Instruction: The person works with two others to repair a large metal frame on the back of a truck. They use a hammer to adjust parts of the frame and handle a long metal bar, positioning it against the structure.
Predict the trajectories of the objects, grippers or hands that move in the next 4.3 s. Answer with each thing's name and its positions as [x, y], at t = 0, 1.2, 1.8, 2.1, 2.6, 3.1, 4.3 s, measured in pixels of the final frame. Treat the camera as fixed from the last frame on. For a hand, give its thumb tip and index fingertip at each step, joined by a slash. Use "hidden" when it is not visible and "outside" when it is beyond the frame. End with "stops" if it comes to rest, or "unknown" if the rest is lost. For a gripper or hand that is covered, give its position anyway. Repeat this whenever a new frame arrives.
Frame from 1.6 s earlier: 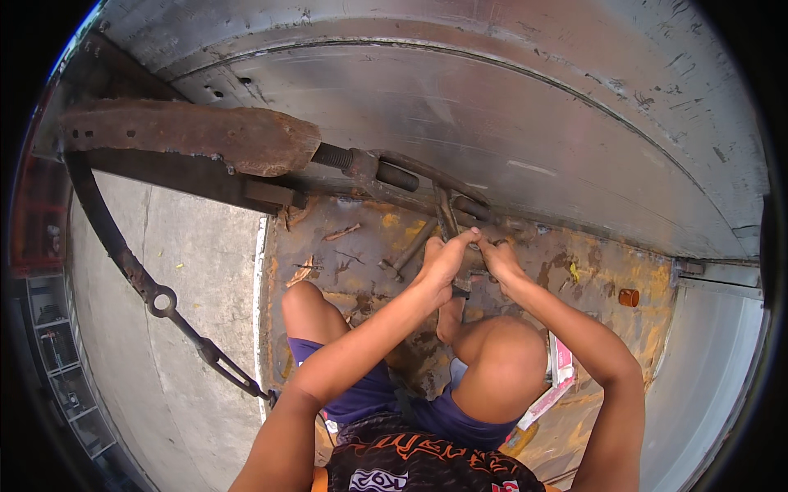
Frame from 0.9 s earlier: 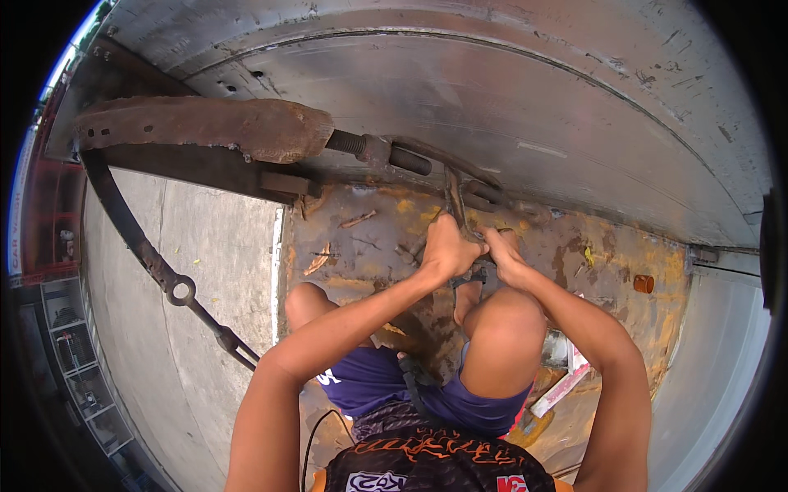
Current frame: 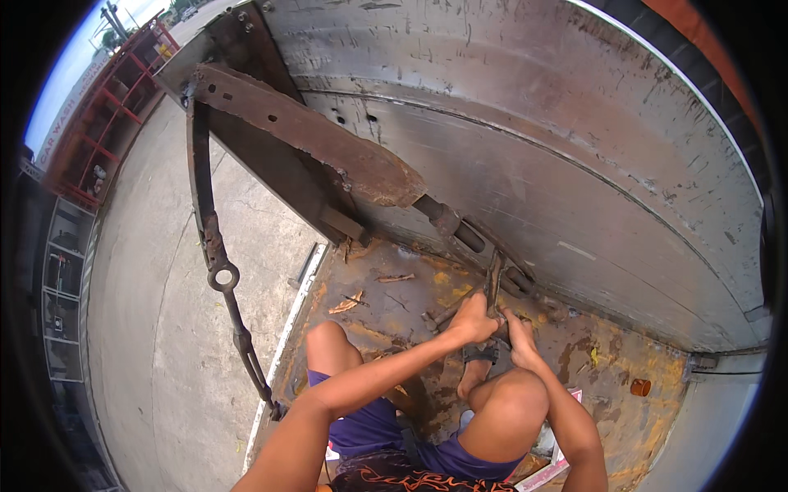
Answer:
F-shaped flat steel wrench: [494, 289] [460, 282] [462, 285] [462, 286] [486, 302] [515, 313] [417, 314]
large rusty turnbuckle: [483, 250] [468, 245] [463, 247] [465, 249] [482, 264] [493, 261] [470, 239]
left hand: [502, 321]/[481, 304] [455, 284]/[446, 278] [457, 275]/[445, 280] [459, 280]/[441, 288] [483, 311]/[470, 325] [522, 337]/[501, 329] [412, 304]/[408, 310]
right hand: [504, 307]/[498, 312] [477, 295]/[475, 294] [482, 287]/[480, 280] [487, 286]/[481, 280] [504, 298]/[492, 312] [529, 305]/[520, 320] [440, 318]/[436, 319]

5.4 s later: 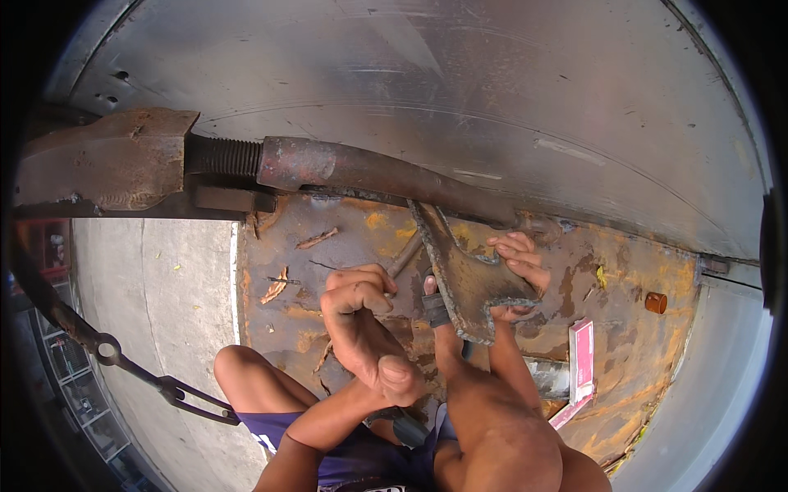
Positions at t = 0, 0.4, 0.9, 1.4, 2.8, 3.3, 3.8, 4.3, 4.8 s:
F-shaped flat steel wrench: [465, 277] [441, 237] [445, 166] [394, 375] [416, 198] [420, 246] [391, 256] [397, 263] [446, 287]
left hand: [402, 376]/[387, 282] [533, 302]/[503, 310] [575, 62]/[553, 90] [363, 346]/[402, 334] [394, 212]/[383, 210] [411, 265]/[398, 269] [382, 269]/[364, 279] [383, 272]/[369, 290] [462, 329]/[442, 315]
right hand: [508, 307]/[512, 265] [546, 248]/[538, 217] [560, 162]/[543, 146] [476, 409]/[467, 361] [439, 212]/[435, 211] [462, 233]/[448, 259] [431, 246]/[426, 264] [439, 254]/[428, 277] [490, 252]/[477, 281]

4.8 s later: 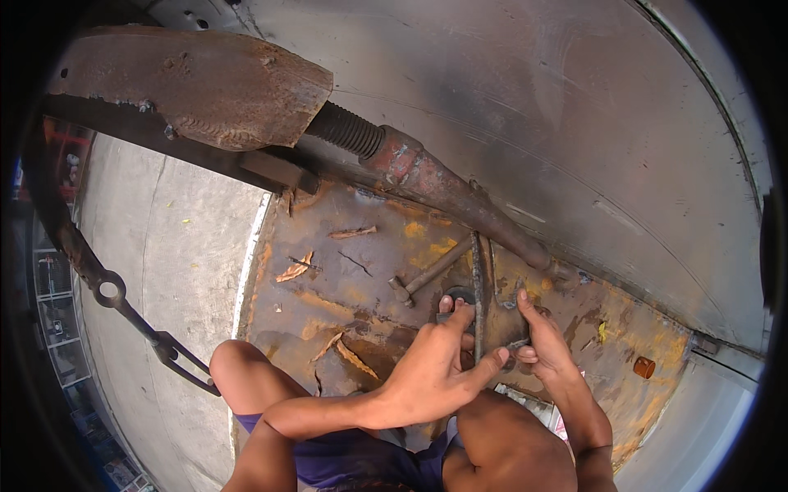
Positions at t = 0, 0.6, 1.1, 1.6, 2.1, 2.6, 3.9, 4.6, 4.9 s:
F-shaped flat steel wrench: [490, 310] [473, 321] [396, 280] [378, 268] [381, 268] [354, 276] stops
large rusty turnbuckle: [458, 197] [457, 194] [457, 194] [457, 194] [466, 189] [463, 185] [449, 250] [440, 242] [455, 222]
left hand: [499, 351]/[479, 335] [456, 359]/[456, 331] [385, 300]/[377, 288] [370, 287]/[357, 278] [390, 274]/[377, 263] [481, 204]/[454, 169] [472, 253]/[440, 252] [466, 229]/[433, 238] [435, 243]/[444, 228]
right hand: [526, 287]/[506, 310] [516, 321]/[506, 324] [422, 301]/[429, 303] [456, 280]/[465, 277] [470, 224]/[495, 164] [486, 220]/[479, 195] [482, 273]/[472, 235] [474, 253]/[474, 206] [482, 268]/[503, 207]

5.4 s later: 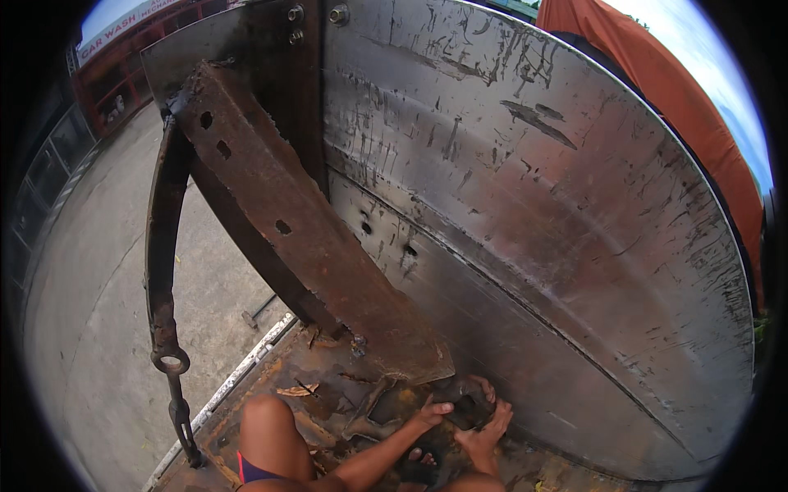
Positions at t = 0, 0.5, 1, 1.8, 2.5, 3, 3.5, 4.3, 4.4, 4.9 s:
large rusty turnbuckle: [468, 406] [467, 404] [468, 401] [473, 402] [473, 396] [475, 393] [473, 392] [475, 392] [474, 391] [481, 412]
left hand: [452, 404]/[469, 391] [456, 394]/[476, 383] [421, 380]/[466, 370] [482, 398]/[454, 379] [474, 403]/[483, 384] [481, 388]/[481, 374] [478, 389]/[481, 372] [477, 393]/[481, 370] [478, 393]/[478, 372] [403, 445]/[394, 438]
right hand: [456, 424]/[493, 400] [460, 426]/[485, 389] [466, 423]/[482, 389] [480, 423]/[486, 390] [462, 407]/[502, 397] [458, 420]/[493, 388] [460, 416]/[494, 386] [463, 419]/[493, 391] [464, 419]/[492, 391] [506, 443]/[518, 412]

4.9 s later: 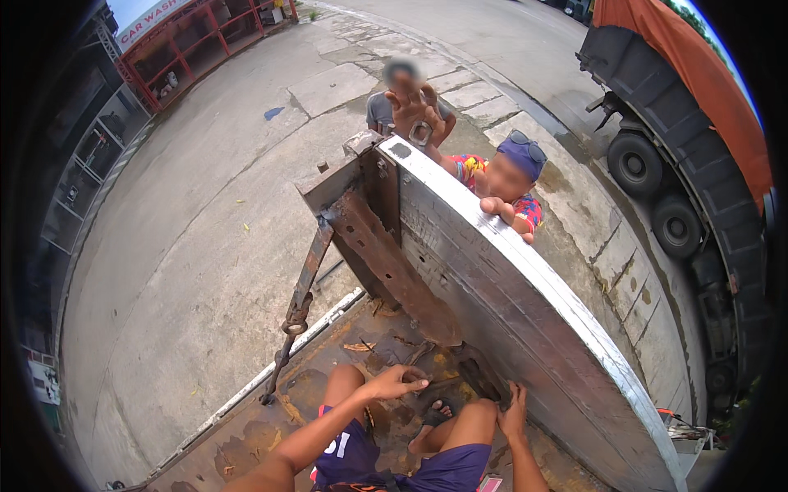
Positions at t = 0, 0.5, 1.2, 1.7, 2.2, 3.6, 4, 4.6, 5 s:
left hand: [427, 383]/[423, 381] [309, 159]/[308, 177] [310, 171]/[306, 183] [302, 171]/[298, 179] [305, 174]/[299, 179] [306, 171]/[300, 178] stops
right hand: [496, 403]/[509, 383] [591, 399]/[603, 383] [601, 385]/[601, 391] [600, 386]/[599, 391] [600, 389]/[599, 392] [604, 386]/[601, 391] stops

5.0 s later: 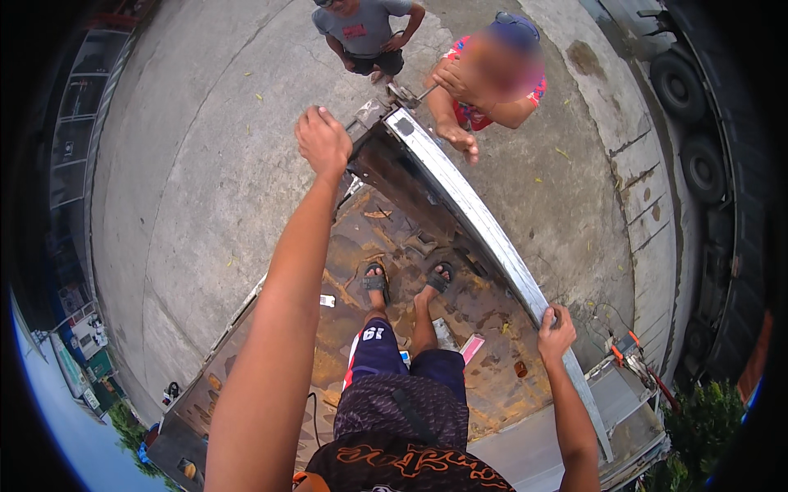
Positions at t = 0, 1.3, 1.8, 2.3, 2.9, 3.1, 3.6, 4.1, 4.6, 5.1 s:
left hand: [323, 109]/[320, 113] [327, 113]/[324, 115] [335, 115]/[333, 119] [341, 120]/[340, 126] [339, 122]/[337, 126] [338, 122]/[335, 127] [335, 122]/[332, 128] [332, 123]/[328, 126] [331, 125]/[327, 127] [484, 229]/[486, 192]
right hand: [549, 307]/[551, 308] [551, 309]/[552, 308] [554, 310]/[557, 308] [553, 311]/[556, 313] [552, 312]/[553, 315] [551, 312]/[553, 314] [550, 312]/[552, 315] [545, 313]/[550, 314] [525, 321]/[548, 309] [527, 306]/[549, 303]

